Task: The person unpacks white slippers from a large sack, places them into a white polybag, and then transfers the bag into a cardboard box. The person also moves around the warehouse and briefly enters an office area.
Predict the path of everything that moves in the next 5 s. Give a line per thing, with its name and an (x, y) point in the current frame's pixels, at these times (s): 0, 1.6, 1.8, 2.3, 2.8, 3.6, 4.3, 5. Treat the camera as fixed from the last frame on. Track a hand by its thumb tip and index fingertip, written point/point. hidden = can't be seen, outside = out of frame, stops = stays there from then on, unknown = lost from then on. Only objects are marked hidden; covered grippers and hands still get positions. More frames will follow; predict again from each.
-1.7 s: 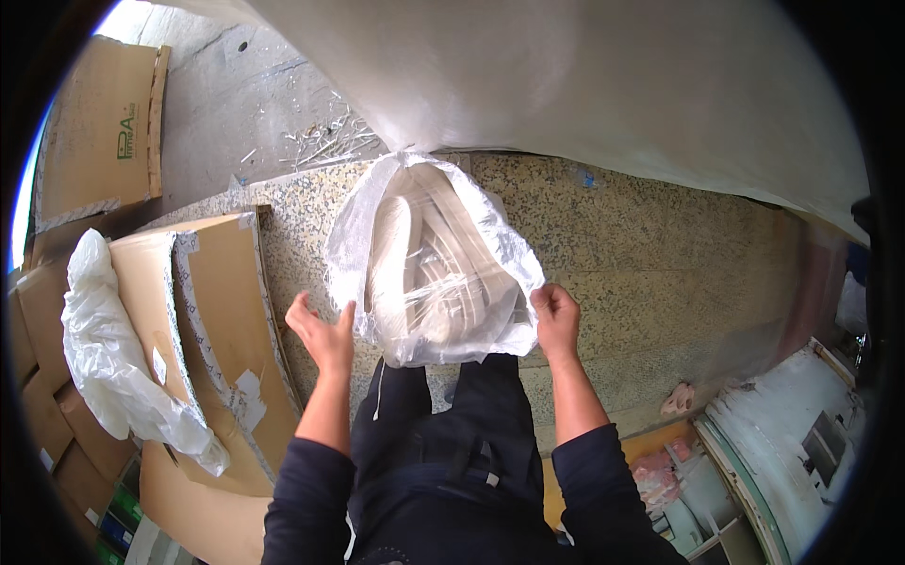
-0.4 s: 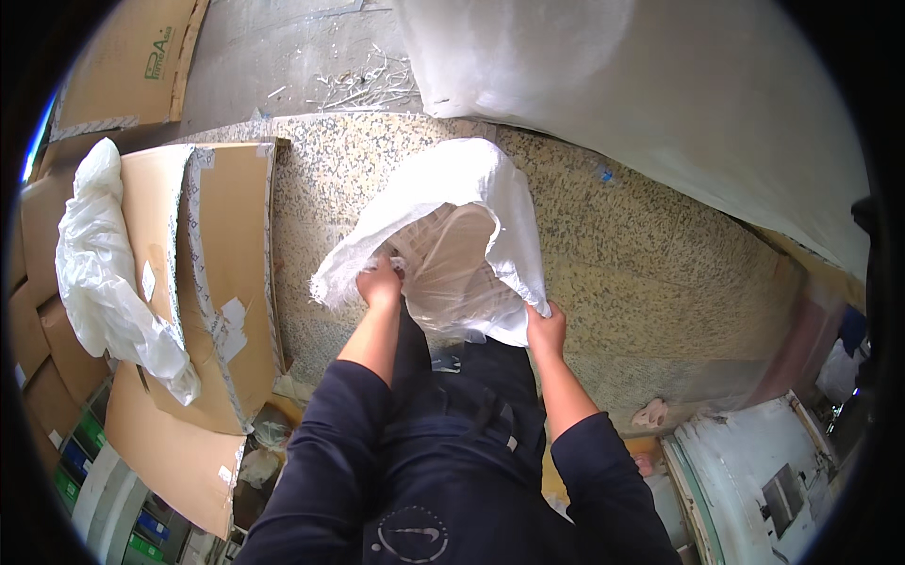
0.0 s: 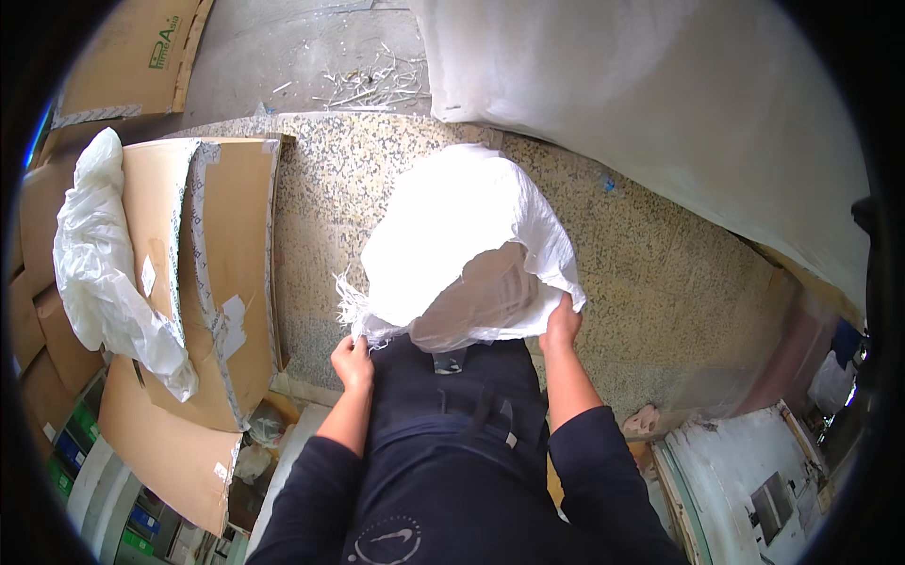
white woven sack of soles: (467, 251) (577, 266) (546, 196) (532, 225) (542, 229) (550, 224) (546, 227) (541, 230)
left hand: (357, 334)/(365, 335) (572, 113)/(551, 103) (394, 271)/(385, 261) (346, 411)/(347, 410) (404, 369)/(400, 361) (316, 347)/(318, 345) (301, 337)/(300, 331) (177, 275)/(180, 278)
right hand: (564, 289)/(557, 283) (610, 384)/(598, 359) (559, 236)/(545, 255) (555, 265)/(560, 281) (551, 310)/(569, 306) (577, 298)/(589, 295) (570, 302)/(583, 311) (566, 371)/(573, 369)

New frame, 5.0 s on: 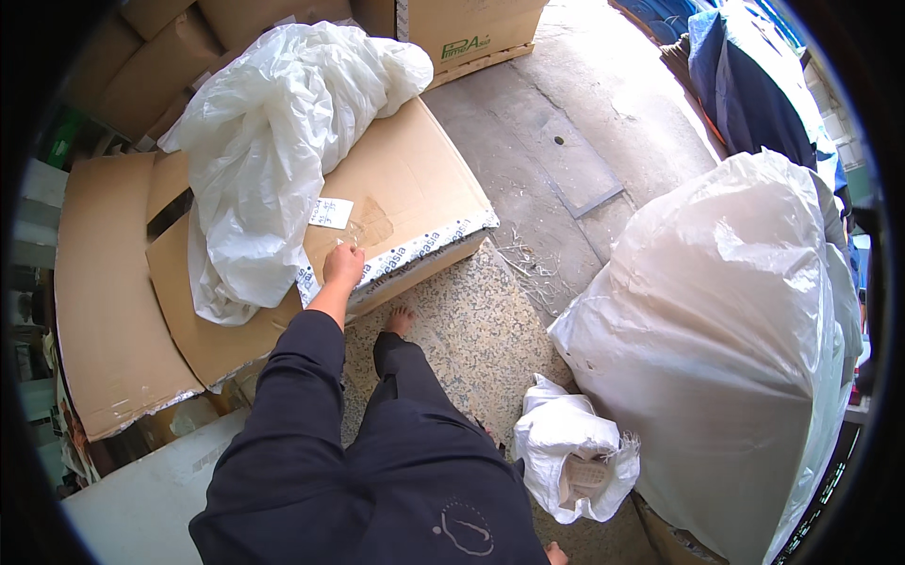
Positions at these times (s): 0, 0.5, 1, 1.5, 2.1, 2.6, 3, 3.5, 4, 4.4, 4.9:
white woven sack of soles: (574, 452) (574, 452) (574, 452) (574, 452) (574, 452) (574, 452) (574, 452) (553, 448) (603, 472) (593, 453) (583, 460)
handwritten paper label: (331, 213) (335, 220) (502, 379) (555, 492) (592, 464) stops
left hand: (361, 255)/(352, 256) (335, 235)/(327, 224) (476, 373)/(497, 371) (489, 424)/(500, 409) (437, 369)/(431, 360) (520, 329)/(515, 321) (539, 412)/(529, 403) (528, 431)/(511, 423) (586, 458)/(577, 453) (611, 446)/(598, 449) (600, 457)/(590, 456)
right hand: (556, 534)/(550, 536) (521, 505)/(517, 509) (498, 433)/(518, 429) (549, 494)/(548, 491) (553, 474)/(549, 473) (384, 532)/(380, 526) (394, 502)/(383, 498) (533, 492)/(520, 495) (600, 529)/(591, 529) (617, 486)/(610, 483) (600, 493)/(592, 490)

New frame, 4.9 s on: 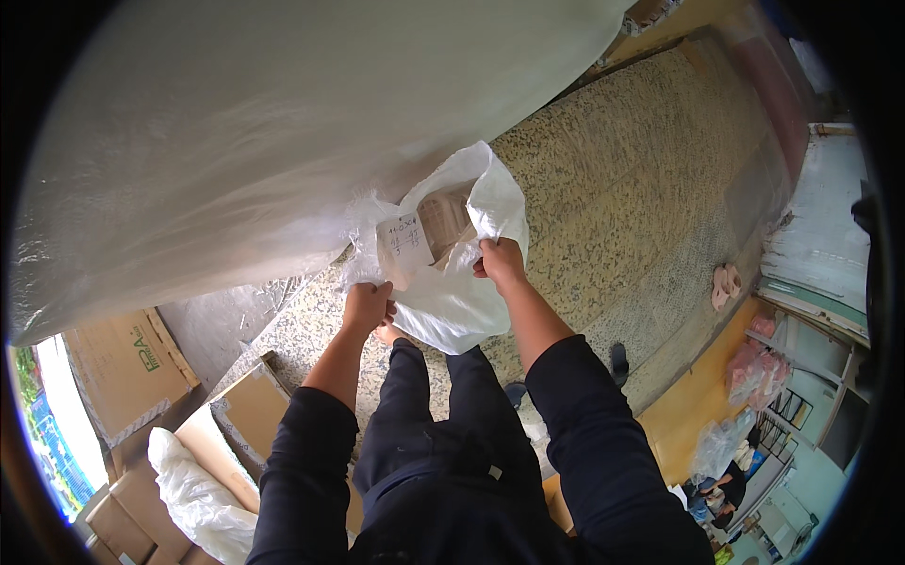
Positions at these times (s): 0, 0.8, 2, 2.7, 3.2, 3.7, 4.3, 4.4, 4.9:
white woven sack of soles: (441, 251) (458, 314) (391, 255) (391, 255) (391, 255) (391, 255) (391, 255) (391, 255) hidden
left hand: (388, 284)/(385, 302) (372, 330)/(381, 334) (340, 275)/(351, 285) (415, 362)/(403, 361) (469, 504)/(461, 496) (380, 542)/(378, 542) (256, 464)/(259, 460) (249, 451)/(254, 450) (198, 381)/(207, 383)
right hand: (482, 243)/(478, 252) (557, 304)/(553, 296) (494, 495)/(494, 496) (483, 550)/(476, 552) (574, 520)/(571, 520) (558, 480)/(558, 480) (436, 401)/(441, 402) (399, 361)/(404, 363) (91, 288)/(96, 283)

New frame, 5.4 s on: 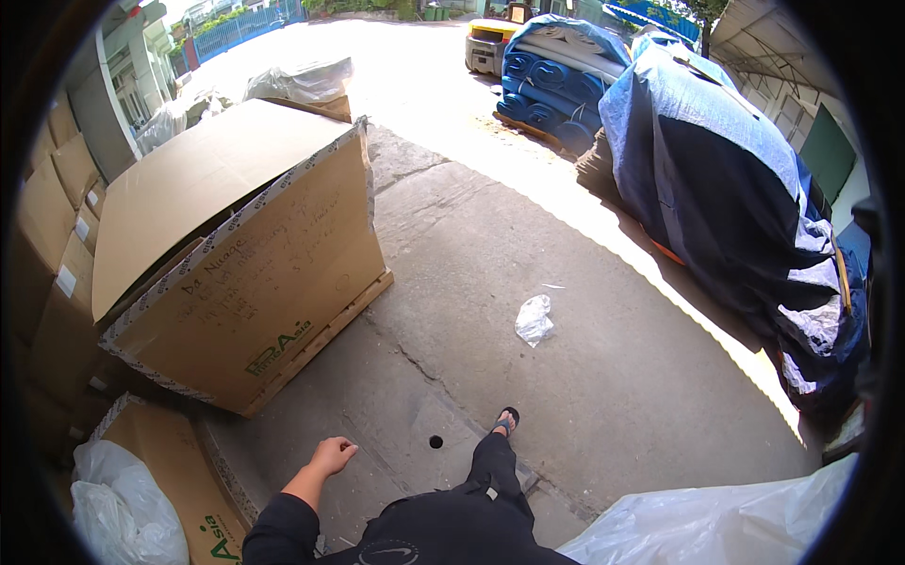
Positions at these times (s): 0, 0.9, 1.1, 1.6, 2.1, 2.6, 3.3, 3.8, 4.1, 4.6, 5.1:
plastic-wrapped bundle of white soles: hidden (263, 135) (263, 135) (263, 135) (263, 135) (263, 135) (263, 141) (260, 123) (257, 114) (262, 121) (247, 140)
pale paper divider sheet: hidden hidden hidden hidden (246, 152) (246, 152) (246, 152) (253, 144) (253, 139) (253, 129) (254, 119)
left hand: (352, 449)/(347, 450) (404, 157)/(401, 163) (395, 125)/(393, 131) (363, 153)/(366, 156) (325, 103)/(323, 107) (286, 133)/(285, 138) (233, 148)/(230, 153) (258, 147)/(259, 148) (272, 140)/(272, 142) (255, 139)/(249, 143) (229, 145)/(235, 149)
right hand: (541, 556)/(543, 554) (508, 196)/(510, 201) (498, 166)/(501, 171) (430, 59)/(429, 61) (384, 113)/(388, 113) (288, 117)/(291, 120) (268, 136)/(271, 136) (261, 110)/(263, 106) (252, 98)/(255, 94) (254, 101)/(258, 98) (240, 132)/(241, 133)

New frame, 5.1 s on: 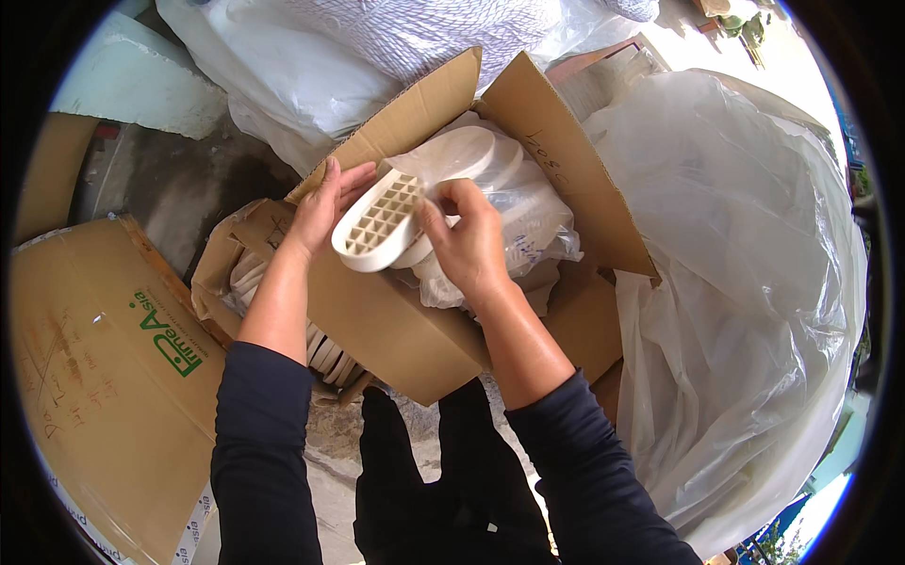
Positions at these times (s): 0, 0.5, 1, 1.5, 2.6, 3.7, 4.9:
plastic-wrapped bundle of white soles: (460, 205) (450, 210) (525, 215) (525, 215) (525, 215) hidden hidden
cardboard box marked 11-0304: (474, 247) (474, 247) (474, 247) (474, 247) (493, 236) (488, 264) (483, 233)
large white plastic cover sheet: (735, 297) (735, 297) (735, 297) (735, 297) (735, 297) (775, 299) (674, 299)
pale paper divider sheet: (534, 287) (518, 272) (503, 277) (503, 277) (503, 277) hidden hidden
left hand: (327, 157)/(374, 168) (374, 243)/(379, 208) (412, 253)/(394, 218) (278, 397)/(276, 408) (287, 332)/(287, 312) (610, 270)/(603, 235) (271, 320)/(250, 291)
right hand: (420, 201)/(435, 200) (493, 253)/(499, 259) (504, 259)/(518, 248) (367, 404)/(382, 404) (459, 322)/(481, 292) (791, 430)/(802, 387) (406, 449)/(418, 454)

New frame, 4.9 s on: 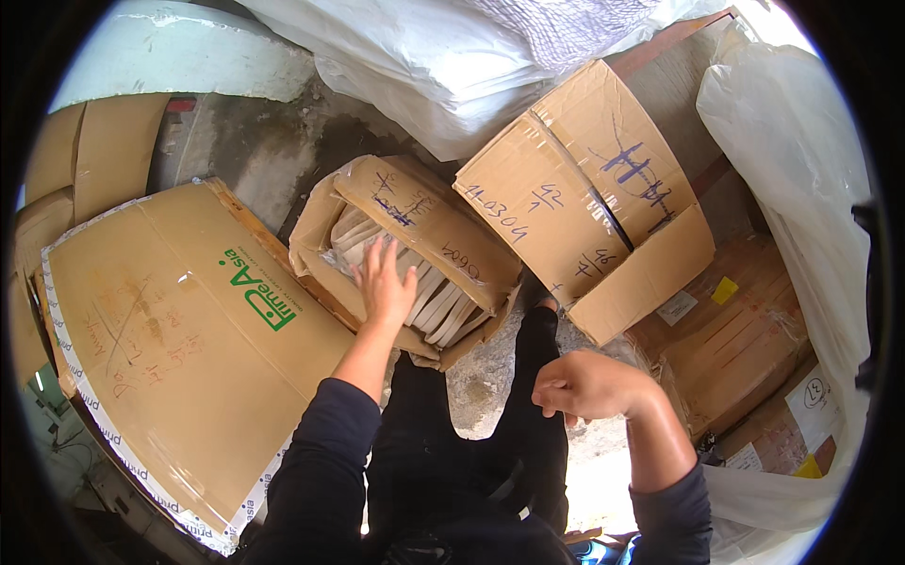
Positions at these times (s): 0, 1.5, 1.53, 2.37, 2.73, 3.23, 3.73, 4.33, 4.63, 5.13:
worn cardboard box of soles: (403, 261) (535, 312) (545, 313) (745, 277) (746, 362) hidden hidden hidden hidden hidden
left hand: (410, 269)/(390, 241) (362, 326)/(348, 345) (369, 329)/(354, 349) (745, 196)/(752, 183) (639, 441)/(638, 437) (679, 493)/(679, 488) (747, 472)/(748, 467) (765, 367)/(761, 370) (800, 327)/(797, 323) (840, 263)/(838, 261)
right hand: (560, 396)/(564, 403) (598, 265)/(577, 268) (606, 264)/(583, 267) (704, 405)/(703, 389) (502, 507)/(494, 508) (639, 493)/(634, 490) (686, 484)/(683, 484) (809, 391)/(807, 389) (814, 361)/(811, 362) (834, 301)/(832, 302)

